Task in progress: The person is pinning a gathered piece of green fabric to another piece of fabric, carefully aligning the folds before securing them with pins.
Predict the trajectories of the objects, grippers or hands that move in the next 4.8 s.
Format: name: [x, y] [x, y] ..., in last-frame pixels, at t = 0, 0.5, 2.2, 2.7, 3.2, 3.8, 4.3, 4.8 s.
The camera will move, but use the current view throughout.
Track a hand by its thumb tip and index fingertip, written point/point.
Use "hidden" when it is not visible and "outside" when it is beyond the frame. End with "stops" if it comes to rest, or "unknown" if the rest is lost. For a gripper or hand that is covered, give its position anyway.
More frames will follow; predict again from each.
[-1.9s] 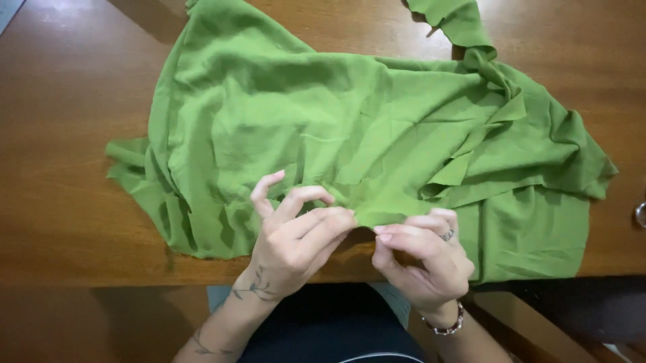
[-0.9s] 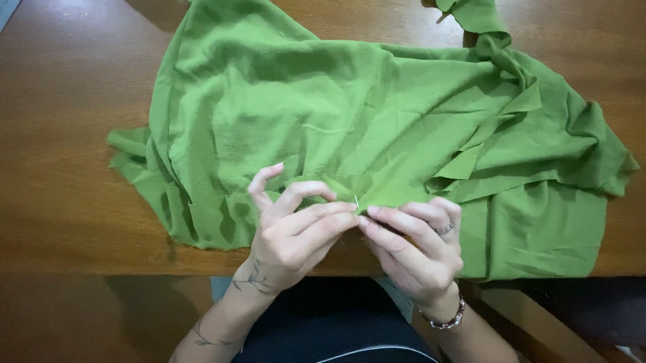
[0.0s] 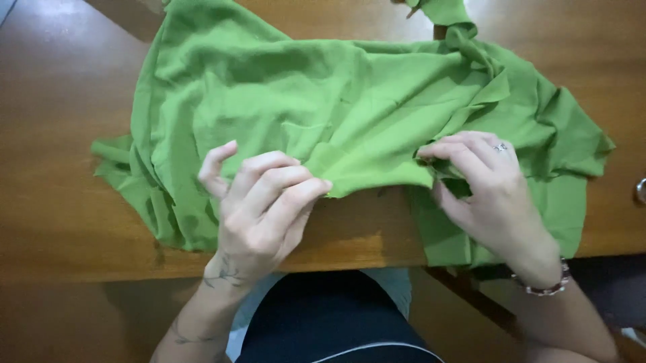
large green fabric piece: [328, 116] [309, 104] [314, 108] [303, 113] [303, 109] [291, 108] [290, 105] [286, 106]
long green fabric strip: [490, 89] [456, 73] [552, 67] [561, 99] [526, 87] [504, 90] [498, 97] [490, 102]
sewing pin: [309, 181] [289, 169] [273, 175] [271, 181] [273, 181] [270, 183] hidden hidden
left hand: [317, 178]/[324, 186] [282, 161]/[285, 166] [266, 166]/[271, 173] [263, 169]/[269, 178] [267, 166]/[270, 175] [262, 168]/[269, 179] [252, 159]/[264, 171] [243, 160]/[250, 167]
right hand: [431, 184]/[424, 153] [454, 134]/[449, 120] [629, 50]/outside unknown

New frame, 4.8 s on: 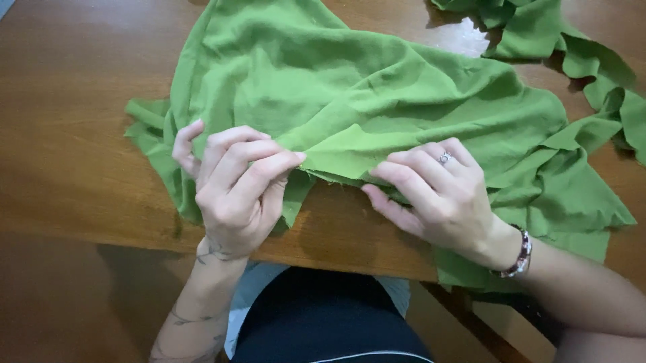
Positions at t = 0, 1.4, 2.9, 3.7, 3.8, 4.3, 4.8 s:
large green fabric piece: [348, 101] [350, 102] [311, 109] [289, 103] [294, 104] [347, 109] [373, 106]
long green fabric strip: [580, 136] [592, 132] [641, 145] [549, 21] [547, 33] [617, 137] [615, 127]
sewing pin: hidden hidden hidden hidden hidden [397, 162] [386, 203]
left hand: [295, 150]/[300, 158] [287, 157]/[297, 168] [372, 197]/[375, 190] [363, 181]/[370, 192] [358, 183]/[367, 191] [366, 196]/[369, 194] [367, 186]/[368, 199]
right hand: [365, 182]/[381, 176] [365, 178]/[374, 173] [372, 155]/[366, 137] outside outside [402, 172]/[402, 161] [394, 211]/[402, 205]

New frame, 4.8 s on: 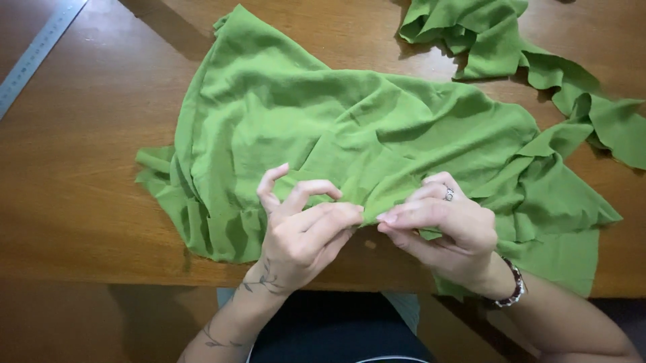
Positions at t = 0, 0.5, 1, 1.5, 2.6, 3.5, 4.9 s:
long green fabric strip: [560, 139] [560, 137] [557, 140] [565, 143] [572, 146] [569, 154] [560, 163]
sewing pin: [374, 221] [368, 220] [366, 221] [359, 208] hidden hidden hidden
right hand: [383, 228]/[388, 222] [381, 226]/[380, 223] [392, 240]/[373, 232] [378, 224]/[363, 219] [413, 215]/[429, 172] [459, 202]/[476, 194] [397, 215]/[400, 222]

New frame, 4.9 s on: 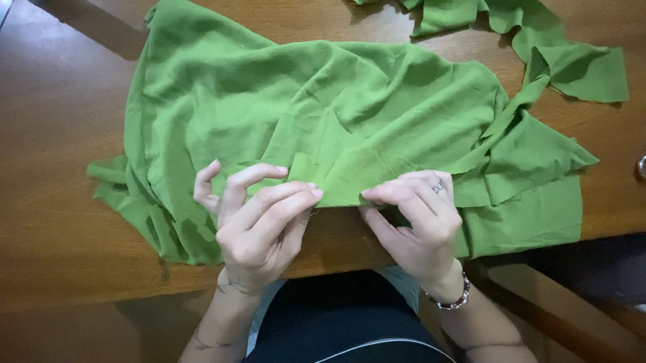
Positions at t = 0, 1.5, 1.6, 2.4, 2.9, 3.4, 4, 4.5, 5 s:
large green fabric piece: [308, 116] [265, 142] [268, 140] [277, 136] [271, 138] [311, 138] [310, 134] [319, 129] [323, 129]
long green fabric strip: [517, 109] [523, 31] [510, 25] [447, 11] [529, 48] [544, 101] [541, 101] [522, 109] [517, 113]
sewing pin: hidden hidden hidden hidden hidden [351, 133] [361, 111] [389, 217] [375, 220]
left hand: [311, 189]/[318, 197] [362, 212]/[373, 223] [369, 211]/[371, 217] [347, 162]/[352, 168] [350, 220]/[373, 218] [357, 210]/[370, 211] [360, 205]/[363, 211] stops
right hand: [367, 191]/[369, 198] [309, 139]/[303, 113] [240, 98]/[239, 80] [94, 23]/[102, 20] [215, 263]/[257, 250] [366, 148]/[359, 129] [389, 122]/[368, 109] [399, 220]/[410, 219] [384, 223]/[390, 224]

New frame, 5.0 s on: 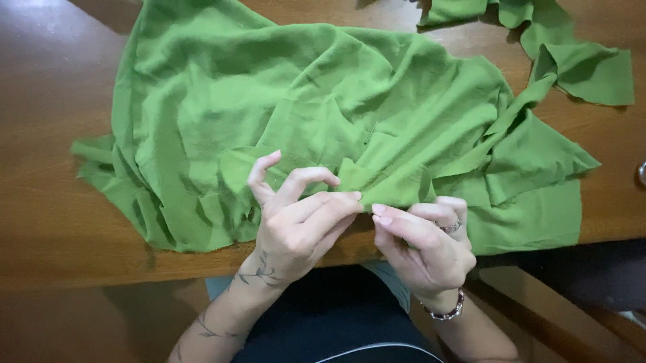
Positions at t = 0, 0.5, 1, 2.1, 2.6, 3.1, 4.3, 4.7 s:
large green fabric piece: [318, 113] [321, 111] [322, 112] [328, 116] [324, 118] [331, 111] stops
long green fabric strip: [523, 103] [526, 102] [527, 104] [548, 98] [536, 190] [575, 131] [573, 138] [578, 140]
sewing pin: [368, 211] [366, 211] [363, 197] hidden hidden hidden [339, 181] [339, 185]
left hand: [357, 198]/[358, 203] [359, 197]/[361, 206] [361, 203]/[362, 208] [343, 185]/[348, 193] [350, 187]/[355, 196] [346, 182]/[350, 190] [344, 186]/[348, 194] [347, 191]/[348, 201]
right hand: [377, 214]/[384, 215] [379, 227]/[372, 226] [375, 214]/[367, 217] [434, 184]/[440, 182] [505, 231]/[486, 151] [388, 217]/[411, 188] [390, 193]/[387, 197] [400, 191]/[396, 200]

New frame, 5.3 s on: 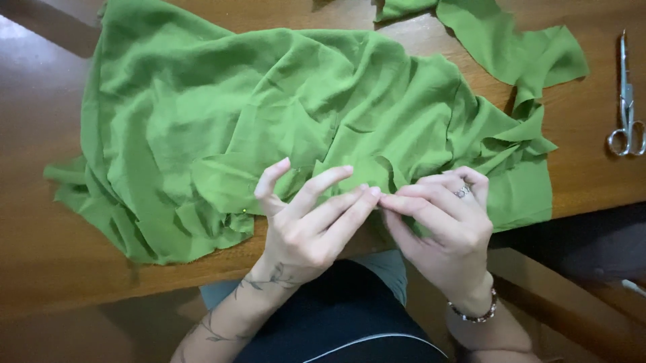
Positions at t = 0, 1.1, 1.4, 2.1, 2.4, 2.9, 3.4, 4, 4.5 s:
large green fabric piece: [293, 116] [278, 128] [276, 126] [274, 127] [279, 126] [283, 128] [287, 127] [287, 127] [285, 114]
long green fabric strip: [525, 121] [520, 107] [514, 105] [508, 115] [510, 121] [518, 124] [520, 123] [521, 124] [533, 112]
sewing pin: hidden [333, 126] [319, 116] [377, 203] [376, 217] [366, 217] [362, 213] hidden hidden
left hand: [365, 194]/[376, 196] [354, 202]/[360, 210] [356, 199]/[357, 209] [350, 199]/[357, 199] [350, 198]/[354, 204] [351, 200]/[352, 211] [352, 203]/[356, 211] [352, 201]/[360, 200] [323, 171]/[322, 168]
right hand: [381, 194]/[384, 203] [342, 127]/[350, 119] [336, 128]/[315, 113] [386, 199]/[382, 198] [382, 223]/[395, 225] [373, 223]/[379, 228] [370, 220]/[372, 225] [424, 234]/[428, 210] [454, 155]/[449, 137]

